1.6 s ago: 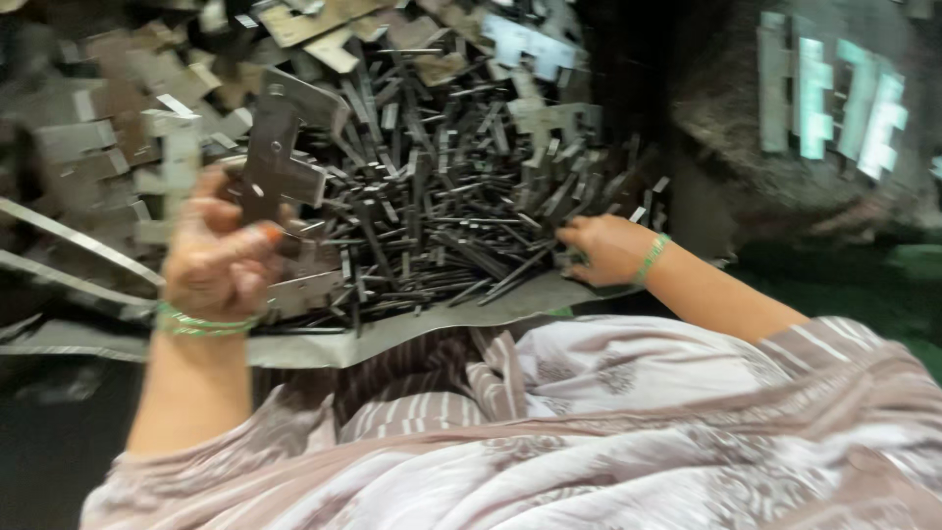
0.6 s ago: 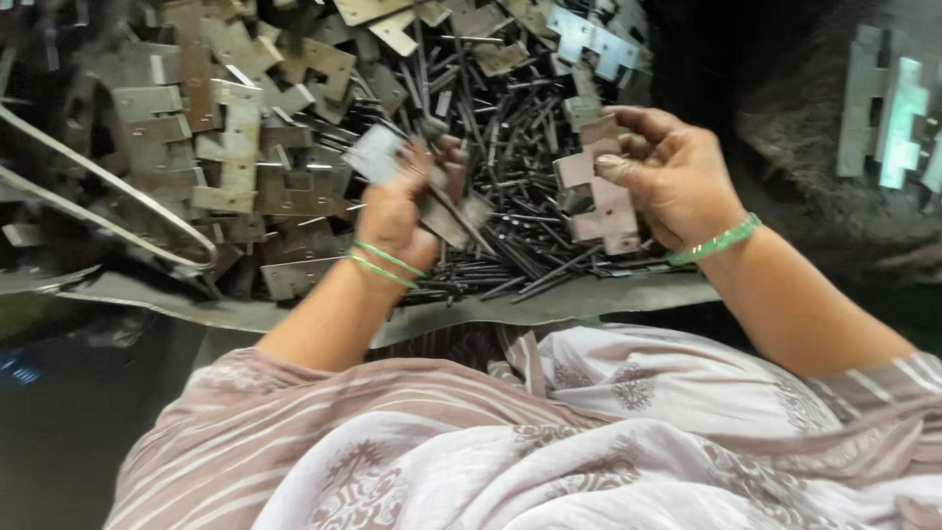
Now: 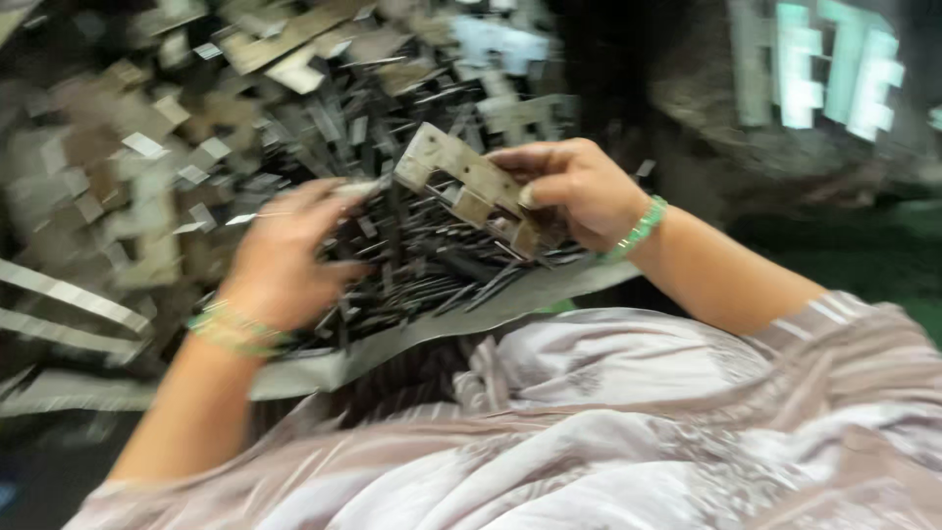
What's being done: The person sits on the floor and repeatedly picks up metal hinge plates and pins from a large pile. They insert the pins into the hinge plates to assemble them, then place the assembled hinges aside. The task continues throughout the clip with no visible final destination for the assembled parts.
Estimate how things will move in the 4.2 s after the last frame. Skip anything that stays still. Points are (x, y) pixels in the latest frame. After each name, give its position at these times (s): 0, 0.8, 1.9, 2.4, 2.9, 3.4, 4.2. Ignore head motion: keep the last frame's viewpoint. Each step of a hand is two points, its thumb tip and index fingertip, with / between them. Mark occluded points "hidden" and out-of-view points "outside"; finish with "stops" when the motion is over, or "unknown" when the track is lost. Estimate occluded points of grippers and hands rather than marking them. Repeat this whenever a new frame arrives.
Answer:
notched steel hinge plate: (453, 169) hidden hidden (795, 70) (795, 70) (795, 70) hidden
brownish tabbed hinge plate: (486, 209) hidden hidden (809, 74) (809, 74) (809, 74) hidden
notched steel hinge plate: hidden hidden (394, 213) (331, 169) (440, 167) (593, 78) (781, 39)
olive tabbed hinge plate: hidden hidden (507, 182) (540, 133) (479, 212) (613, 85) (799, 44)
left hand: (360, 269)/(353, 189) (359, 225)/(359, 201) (405, 208)/(412, 202) (359, 152)/(372, 149) (453, 163)/(453, 154) (357, 222)/(360, 157) (132, 138)/(198, 120)
right hand: (524, 196)/(488, 160) (813, 17)/(803, 15) (558, 171)/(546, 152) (575, 182)/(554, 144) (494, 231)/(469, 173) (630, 125)/(637, 58) (610, 195)/(591, 167)

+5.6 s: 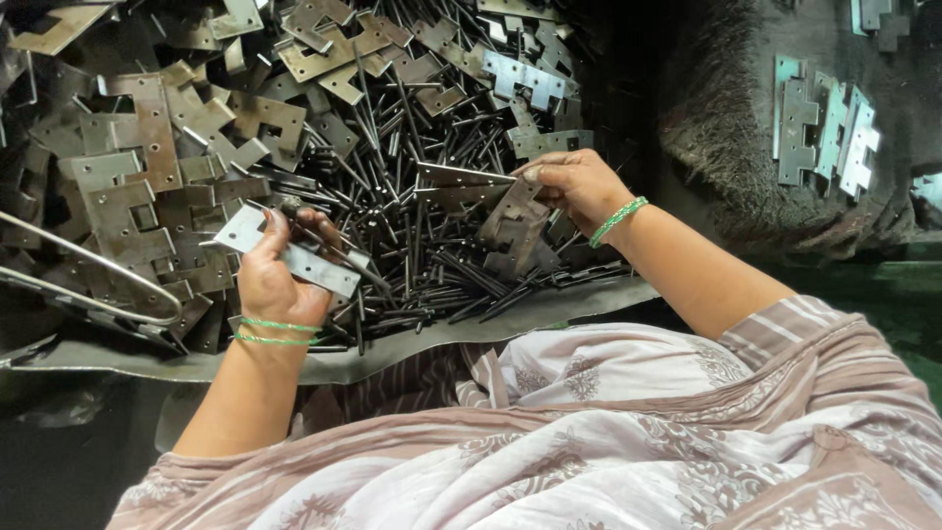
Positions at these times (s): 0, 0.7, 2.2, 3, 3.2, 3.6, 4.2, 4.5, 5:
notched steel hinge plate: (287, 253) (322, 262) (508, 191) (819, 35) (813, 58) (798, 116) (798, 116) hidden hidden
tabbed steel hinge plate: (464, 183) (495, 170) (493, 211) (822, 39) (819, 62) (813, 118) (813, 118) hidden hidden
notched steel hinge plate: hidden hidden hidden (381, 240) (224, 177) (327, 137) (384, 215) (380, 224) (355, 224)
olive tabbed hinge plate: hidden hidden hidden (477, 188) (477, 188) (485, 205) (496, 229) (501, 241) (507, 172)
steel hinge pin: (346, 258) (356, 279) hidden hidden hidden hidden hidden hidden hidden
left hand: (288, 211)/(299, 212) (347, 239)/(351, 223) (197, 206)/(94, 165) (380, 264)/(378, 229) (188, 152)/(216, 129) (365, 176)/(342, 130) (373, 232)/(378, 206) (368, 238)/(380, 217) (363, 178)/(382, 166)
right hand: (528, 176)/(517, 178) (537, 176)/(533, 164) (559, 193)/(534, 172) (797, 105)/(815, 67) (731, 108)/(745, 92) (505, 230)/(445, 191) (508, 216)/(459, 200) (515, 232)/(499, 220) (513, 186)/(504, 141)

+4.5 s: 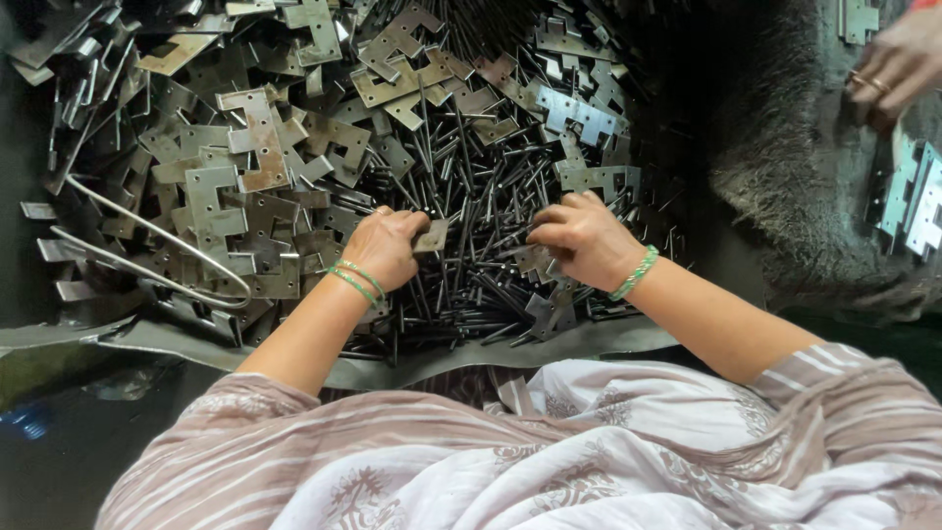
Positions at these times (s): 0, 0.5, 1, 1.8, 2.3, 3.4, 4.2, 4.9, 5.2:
notched steel hinge plate: (424, 236) (404, 234) (530, 224) (848, 102) (826, 143) hidden hidden hidden hidden
olive tabbed hinge plate: (539, 261) (551, 195) (509, 243) (860, 106) (841, 146) hidden hidden hidden hidden
notched steel hinge plate: hidden hidden hidden (449, 250) (367, 162) (275, 191) (414, 243) (601, 140) (861, 58)
tabbed steel hinge plate: hidden hidden hidden (561, 240) (537, 252) (556, 207) (482, 203) (589, 150) (863, 64)
steel hinge pin: hidden hidden hidden hidden hidden (324, 190) (459, 267) hidden hidden
left hand: (410, 249)/(424, 229) (414, 192)/(432, 182) (381, 224)/(347, 204) (427, 264)/(430, 231) (402, 183)/(409, 171) (254, 149)/(279, 144) (435, 217)/(448, 204) (321, 204)/(288, 150) (286, 194)/(269, 152)
right hand: (552, 253)/(538, 240) (555, 209)/(549, 166) (549, 229)/(529, 188) (792, 154)/(823, 98) (573, 251)/(553, 232) (570, 215)/(562, 191) (536, 230)/(513, 231) (651, 188)/(626, 139) (841, 149)/(873, 94)

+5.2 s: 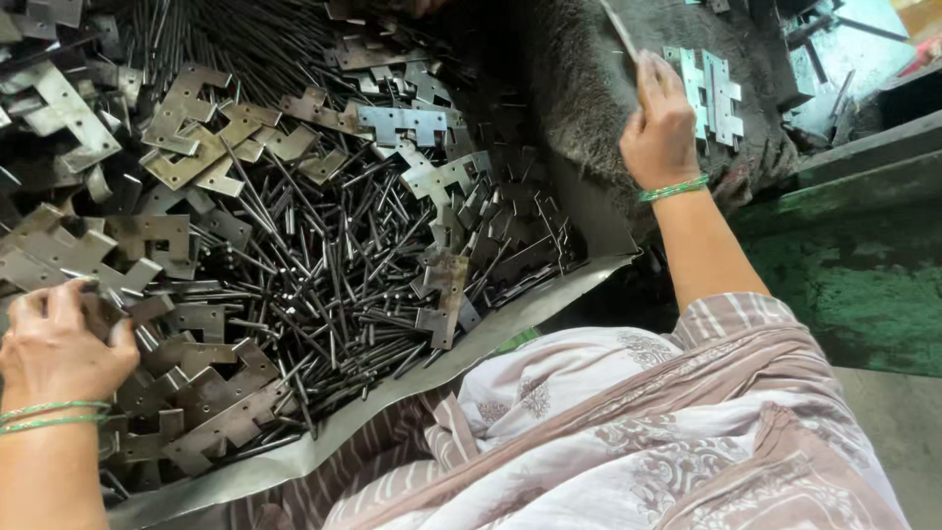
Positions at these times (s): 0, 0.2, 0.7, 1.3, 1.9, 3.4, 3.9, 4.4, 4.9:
notched steel hinge plate: (618, 32) (622, 75) (605, 122) (605, 122) hidden hidden hidden hidden hidden
tabbed steel hinge plate: (623, 37) (633, 75) (618, 121) (618, 121) hidden hidden hidden hidden hidden
rust-stained notched hinge plate: (59, 287) (64, 290) (32, 340) (352, 245) (359, 301) (628, 107) hidden hidden hidden
rusty tabbed hinge plate: (445, 299) (445, 299) (445, 299) (448, 304) (420, 258) (640, 106) hidden hidden hidden
notched steel hinge plate: hidden hidden hidden hidden hidden (23, 342) (306, 254) (363, 307) (422, 238)
dark gray tabbed hinge plate: hidden hidden hidden hidden (432, 291) (432, 291) (451, 272) (377, 259) (415, 252)
left hand: (122, 324)/(81, 287) (89, 306)/(63, 289) outside (370, 235)/(373, 223) (309, 271)/(332, 257) (72, 326)/(88, 294) (326, 241)/(335, 208) (327, 266)/(361, 245) (187, 322)/(85, 309)
right hand: (641, 108)/(645, 56) (614, 130)/(626, 92) (464, 296)/(409, 258) (453, 286)/(435, 257) (400, 213)/(400, 207) (463, 272)/(421, 244) (470, 244)/(461, 223) (397, 261)/(371, 215) (455, 232)/(419, 200)

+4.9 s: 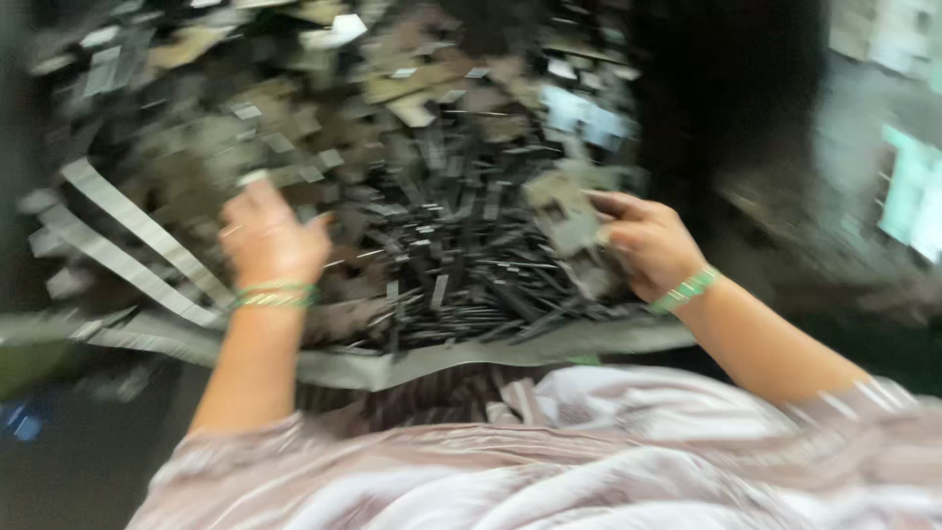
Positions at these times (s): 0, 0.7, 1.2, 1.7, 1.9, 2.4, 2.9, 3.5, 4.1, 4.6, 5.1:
notched steel hinge plate: (577, 228) (843, 139) (832, 177) (832, 177) (832, 177) hidden hidden hidden hidden hidden hidden
dark gray tabbed hinge plate: (564, 238) (853, 143) (849, 180) (849, 180) (849, 180) hidden hidden hidden hidden hidden hidden
notched steel hinge plate: hidden (399, 221) (328, 174) (468, 217) (437, 189) (415, 251) (633, 166) (834, 174) stops
brownish tabbed hinge plate: hidden hidden hidden hidden (596, 172) (508, 195) (620, 171) (850, 178) stops
notched steel hinge plate: hidden hidden hidden hidden hidden hidden hidden (313, 211) (289, 250) (279, 265) (253, 256)
left hand: (329, 223)/(265, 180) (382, 251)/(386, 205) (373, 216)/(363, 141) (468, 216)/(467, 207) (428, 200)/(427, 187) (404, 219)/(424, 212) (391, 222)/(354, 184) (308, 230)/(299, 209) (297, 247)/(305, 205) (285, 256)/(296, 214) (254, 244)/(254, 213)
right hand: (600, 235)/(574, 194) (809, 162)/(842, 117) (569, 221)/(564, 170) (582, 216)/(569, 189) (602, 208)/(607, 191) (534, 242)/(523, 202) (661, 197)/(663, 158) (624, 269)/(599, 212) (623, 258)/(599, 205) (631, 267)/(619, 233) (631, 254)/(620, 233)

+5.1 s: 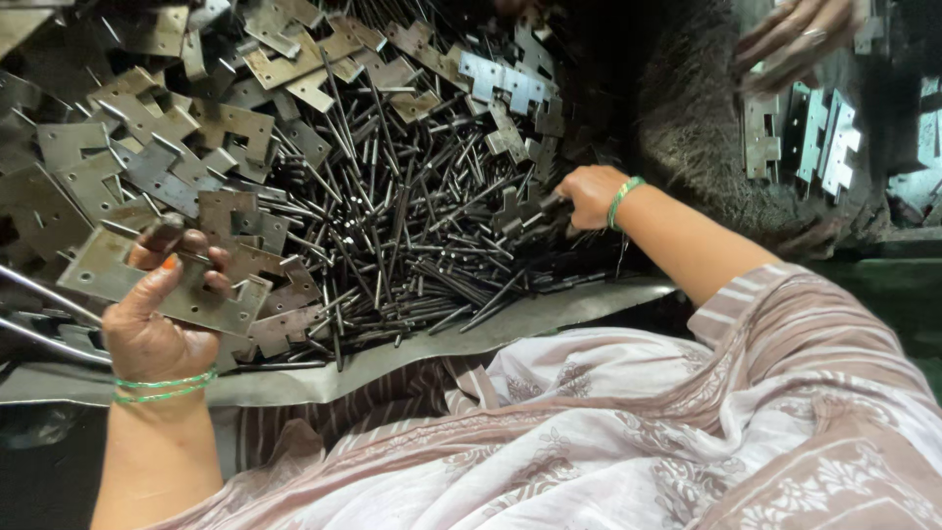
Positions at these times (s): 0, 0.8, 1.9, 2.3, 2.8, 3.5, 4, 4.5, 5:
notched steel hinge plate: (165, 283) (162, 276) (154, 281) (139, 300) (179, 291) (167, 297) (173, 301) (183, 299) (186, 303)
bunch of tabbed hinge plates: (527, 213) (485, 154) (415, 174) stops
small bunch of hinge plates: hidden hidden hidden hidden hidden (532, 199) (365, 190) stops
left hand: (163, 268)/(158, 234) (144, 248)/(135, 229) (203, 263)/(192, 250) (208, 289)/(192, 275) (245, 292)/(233, 274) (235, 292)/(221, 272) (239, 296)/(225, 277) (248, 297)/(233, 279) (251, 301)/(239, 280)
right hand: (575, 224)/(563, 204) (539, 190)/(508, 123) (548, 219)/(527, 161) (598, 252)/(572, 215) (597, 247)/(574, 229) (557, 200)/(536, 175) (604, 263)/(563, 206) (613, 259)/(571, 215) (598, 263)/(581, 232)

